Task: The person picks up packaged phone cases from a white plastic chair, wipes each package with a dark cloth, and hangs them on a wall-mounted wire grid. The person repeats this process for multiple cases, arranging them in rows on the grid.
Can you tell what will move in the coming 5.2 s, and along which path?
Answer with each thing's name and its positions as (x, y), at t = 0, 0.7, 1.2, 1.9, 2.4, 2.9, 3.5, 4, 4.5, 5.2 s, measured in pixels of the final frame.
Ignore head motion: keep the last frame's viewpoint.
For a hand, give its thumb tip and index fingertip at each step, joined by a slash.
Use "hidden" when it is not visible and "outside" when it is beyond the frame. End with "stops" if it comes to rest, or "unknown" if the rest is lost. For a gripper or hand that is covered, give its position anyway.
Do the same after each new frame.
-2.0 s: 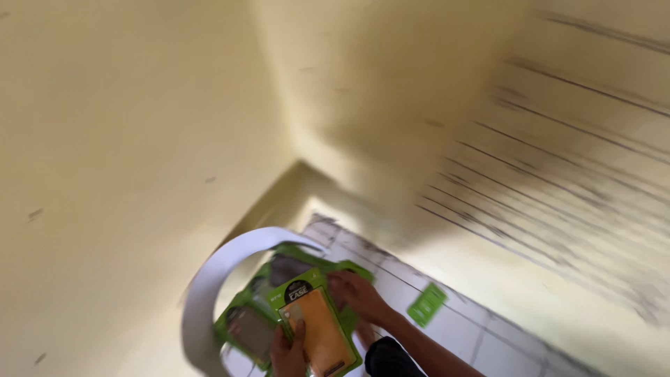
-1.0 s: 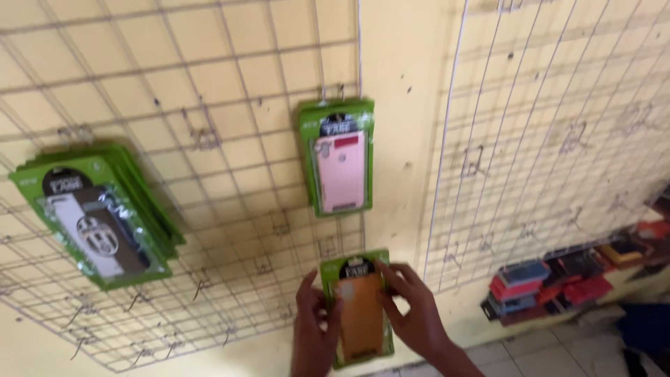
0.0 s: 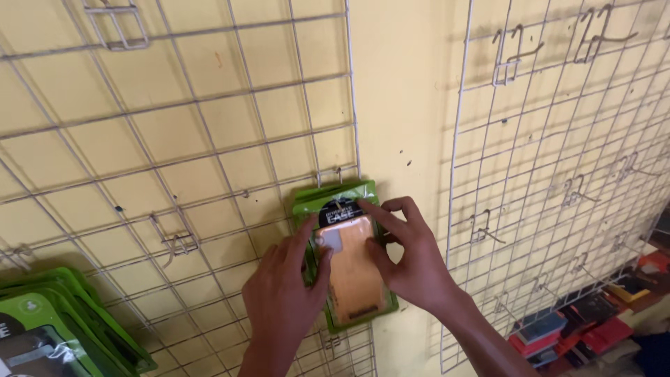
orange phone case in green package: (351, 262) (332, 261) stops
left hand: (327, 252)/(311, 214) (298, 353)/(288, 321) outside outside outside outside outside unknown
right hand: (372, 245)/(362, 204) (394, 322)/(385, 294) outside outside outside outside outside unknown

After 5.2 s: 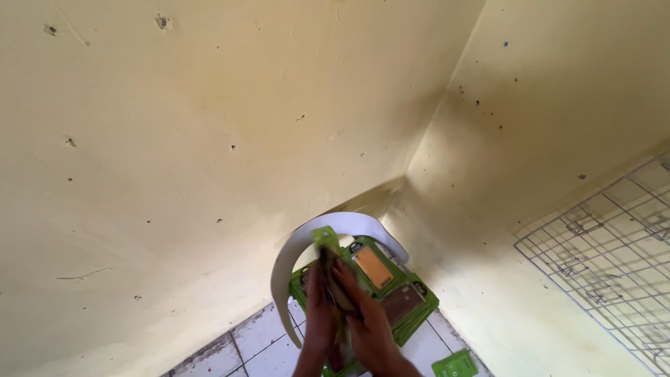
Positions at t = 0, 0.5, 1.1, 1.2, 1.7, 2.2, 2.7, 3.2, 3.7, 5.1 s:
red-trimmed translucent phone case in green package: (331, 290) (330, 304) (314, 280) (315, 282) (310, 309) (336, 318) (424, 320) outside hidden outside
dark brown cloth: (337, 283) (317, 249) (319, 319) (327, 308) (380, 303) (368, 284) (353, 270) stops
left hand: (327, 277)/(328, 258) (305, 282)/(331, 270) (282, 275)/(315, 256) (293, 277)/(313, 257) (293, 312)/(288, 302) (322, 323)/(314, 313) (408, 305)/(405, 291) outside unknown
right hand: (346, 309)/(344, 306) (324, 268)/(316, 242) (321, 358)/(312, 296) (333, 331)/(323, 287) (381, 295)/(384, 292) (373, 288)/(378, 277) (483, 314)/(492, 287) outside unknown

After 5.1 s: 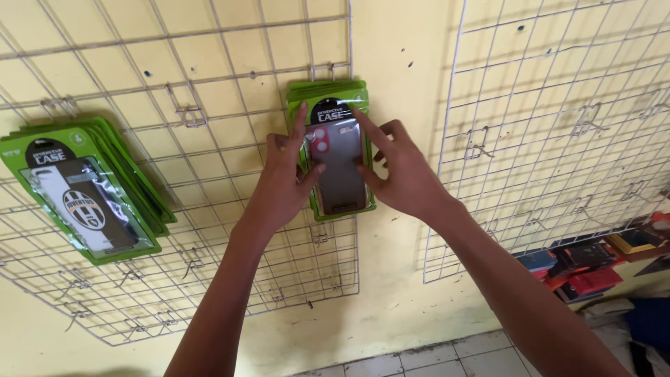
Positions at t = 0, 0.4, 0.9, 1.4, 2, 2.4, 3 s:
left hand: (321, 169)/(301, 105) (242, 217)/(238, 182) outside outside outside outside outside
right hand: (360, 170)/(354, 108) (302, 222)/(295, 178) outside outside outside outside outside

